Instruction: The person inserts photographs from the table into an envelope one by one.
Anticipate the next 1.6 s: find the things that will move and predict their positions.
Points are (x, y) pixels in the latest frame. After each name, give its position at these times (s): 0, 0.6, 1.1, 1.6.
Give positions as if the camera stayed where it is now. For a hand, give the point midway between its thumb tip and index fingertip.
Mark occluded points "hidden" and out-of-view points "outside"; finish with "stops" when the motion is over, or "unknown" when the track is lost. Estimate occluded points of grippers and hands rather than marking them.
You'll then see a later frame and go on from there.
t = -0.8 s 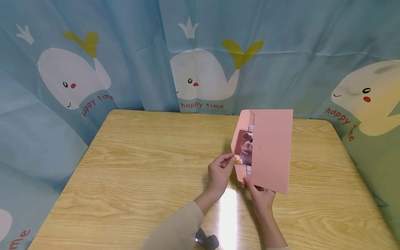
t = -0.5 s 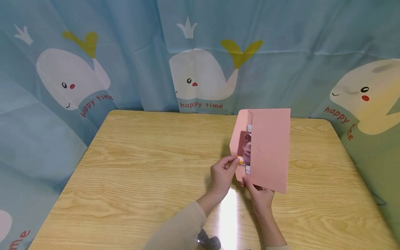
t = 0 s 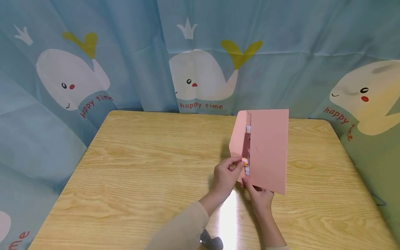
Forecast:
photograph of a pink-brown animal: (247, 149) (252, 150) (252, 155) hidden
left hand: (244, 162) (250, 165) (234, 162) unknown

